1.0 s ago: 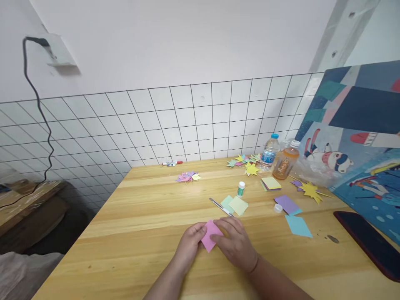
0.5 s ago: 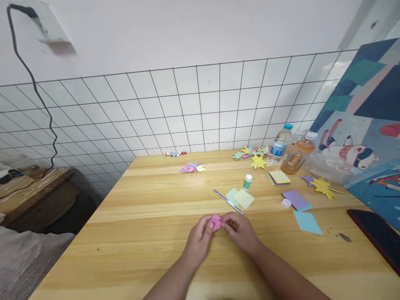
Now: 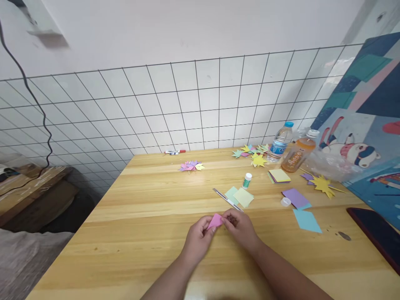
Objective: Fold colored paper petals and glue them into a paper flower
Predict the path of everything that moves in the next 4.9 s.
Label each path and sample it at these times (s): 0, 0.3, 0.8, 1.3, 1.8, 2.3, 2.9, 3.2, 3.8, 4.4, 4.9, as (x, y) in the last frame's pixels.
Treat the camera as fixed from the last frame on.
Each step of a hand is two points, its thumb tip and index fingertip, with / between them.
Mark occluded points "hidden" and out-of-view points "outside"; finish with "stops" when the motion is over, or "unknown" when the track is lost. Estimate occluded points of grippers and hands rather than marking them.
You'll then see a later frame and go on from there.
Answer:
pink paper square: (216, 221) (217, 220) (220, 221) (220, 221) (211, 217) (217, 219) (217, 220) (214, 221) (216, 224) (211, 220) (217, 213)
left hand: (217, 226)/(219, 220) (219, 226)/(219, 221) (216, 225)/(219, 228) (218, 227)/(220, 230) (209, 221)/(211, 226) (213, 225)/(216, 227) (213, 224)/(216, 230) (208, 220)/(214, 226) (212, 223)/(215, 216) (211, 222)/(212, 215) (212, 222)/(216, 225)
right hand: (223, 218)/(223, 222) (223, 218)/(223, 218) (221, 223)/(218, 218) (220, 225)/(218, 214) (230, 211)/(232, 217) (225, 217)/(223, 220) (222, 227)/(217, 218) (221, 223)/(215, 224) (228, 225)/(217, 228) (218, 225)/(216, 224) (221, 218)/(221, 218)

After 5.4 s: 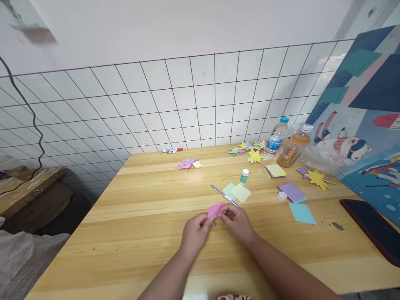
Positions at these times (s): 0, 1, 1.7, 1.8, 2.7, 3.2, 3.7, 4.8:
pink paper square: (215, 210) (216, 213) (215, 207) (212, 203) (214, 216) (215, 217) (212, 219) (213, 224)
left hand: (213, 218)/(216, 223) (212, 217)/(213, 219) (209, 217)/(210, 212) (204, 213)/(207, 214) (207, 215)/(207, 217) (207, 216)/(209, 221) (207, 216)/(211, 219) (204, 213)/(207, 224)
right hand: (219, 214)/(218, 215) (217, 215)/(219, 218) (215, 210)/(214, 209) (213, 209)/(211, 208) (213, 215)/(216, 217) (214, 216)/(211, 211) (213, 214)/(210, 213) (218, 215)/(208, 209)

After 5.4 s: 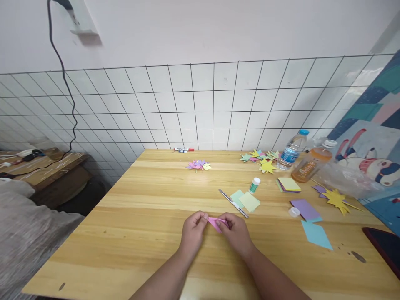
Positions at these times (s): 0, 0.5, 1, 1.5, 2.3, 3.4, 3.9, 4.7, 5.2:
pink paper square: (215, 223) (217, 224) (215, 222) (216, 222) (214, 213) (214, 209) (215, 211) (218, 210) (218, 212)
left hand: (208, 214)/(209, 224) (212, 218)/(213, 222) (208, 214)/(210, 219) (211, 216)/(211, 219) (213, 217)/(213, 224) (214, 202)/(212, 202) (213, 205)/(213, 205) (214, 205)/(214, 211) (215, 207)/(215, 212)
right hand: (218, 221)/(217, 227) (217, 222)/(216, 222) (219, 217)/(219, 223) (220, 217)/(220, 222) (218, 217)/(216, 212) (218, 204)/(217, 205) (219, 206)/(217, 206) (224, 203)/(218, 198) (219, 204)/(220, 211)

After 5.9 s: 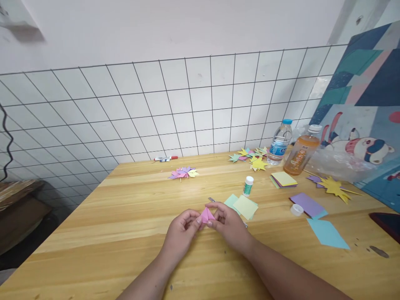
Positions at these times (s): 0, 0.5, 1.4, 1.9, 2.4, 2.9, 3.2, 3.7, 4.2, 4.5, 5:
pink paper square: (207, 216) (205, 216) (213, 216) (206, 225) (204, 223) (205, 226) (205, 230) (209, 229) (206, 219) (205, 220) (205, 226)
left hand: (204, 217)/(203, 221) (204, 217)/(204, 223) (208, 225)/(205, 212) (205, 229)/(203, 210) (201, 218)/(205, 217) (200, 216)/(202, 221) (203, 219)/(202, 225) (205, 223)/(207, 226) (202, 216)/(199, 219) stops
right hand: (208, 222)/(205, 208) (211, 217)/(205, 208) (211, 213)/(208, 216) (207, 221)/(202, 223) (208, 219)/(205, 220) (209, 219)/(205, 222) (208, 224)/(204, 226) (210, 221)/(206, 220) (213, 209)/(212, 224) (209, 216)/(205, 218) (211, 218)/(209, 218)

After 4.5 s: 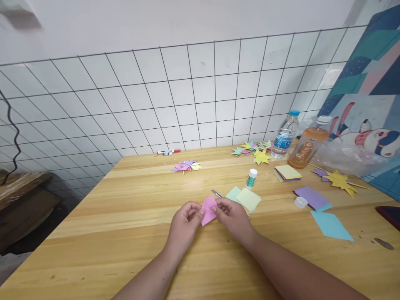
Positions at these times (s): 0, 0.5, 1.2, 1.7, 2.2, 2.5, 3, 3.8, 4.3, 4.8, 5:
pink paper square: (208, 210) (208, 216) (210, 216) (209, 216) (209, 220) (212, 213) (207, 209) (206, 212) (213, 211) (207, 212) (208, 213)
left hand: (206, 208)/(202, 211) (205, 207)/(204, 210) (201, 203)/(204, 207) (203, 207)/(204, 214) (206, 211)/(205, 216) (207, 213)/(207, 218) (203, 208)/(202, 213) (206, 210)/(205, 206) (205, 212)/(202, 219) (207, 211)/(203, 221) (208, 212)/(207, 209)
right hand: (212, 207)/(208, 209) (214, 209)/(212, 209) (216, 210)/(212, 210) (213, 208)/(211, 209) (212, 207)/(213, 213) (219, 198)/(213, 202) (217, 200)/(208, 214) (208, 216)/(208, 222) (217, 201)/(217, 207) (210, 209)/(211, 209) (211, 209)/(212, 213)

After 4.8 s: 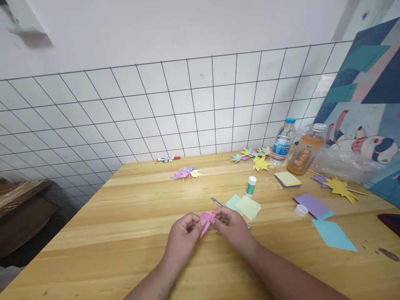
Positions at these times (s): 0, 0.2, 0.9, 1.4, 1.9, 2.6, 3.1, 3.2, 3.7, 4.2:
pink paper square: (206, 222) (207, 222) (209, 228) (209, 228) (211, 231) (205, 216) (208, 218) stops
left hand: (207, 221)/(203, 231) (207, 222)/(207, 218) (207, 219)/(207, 226) (207, 219)/(206, 227) (210, 227)/(212, 232) (202, 218)/(202, 225) (203, 222)/(203, 228) (203, 222)/(202, 228) (206, 222)/(208, 227) (208, 224)/(210, 229)
right hand: (210, 218)/(211, 219) (211, 219)/(211, 222) (215, 223)/(206, 222) (213, 221)/(208, 211) (214, 224)/(214, 231) (216, 225)/(208, 215) (210, 230)/(202, 227) (210, 228)/(203, 228) (209, 224)/(208, 225) (208, 223)/(212, 224)

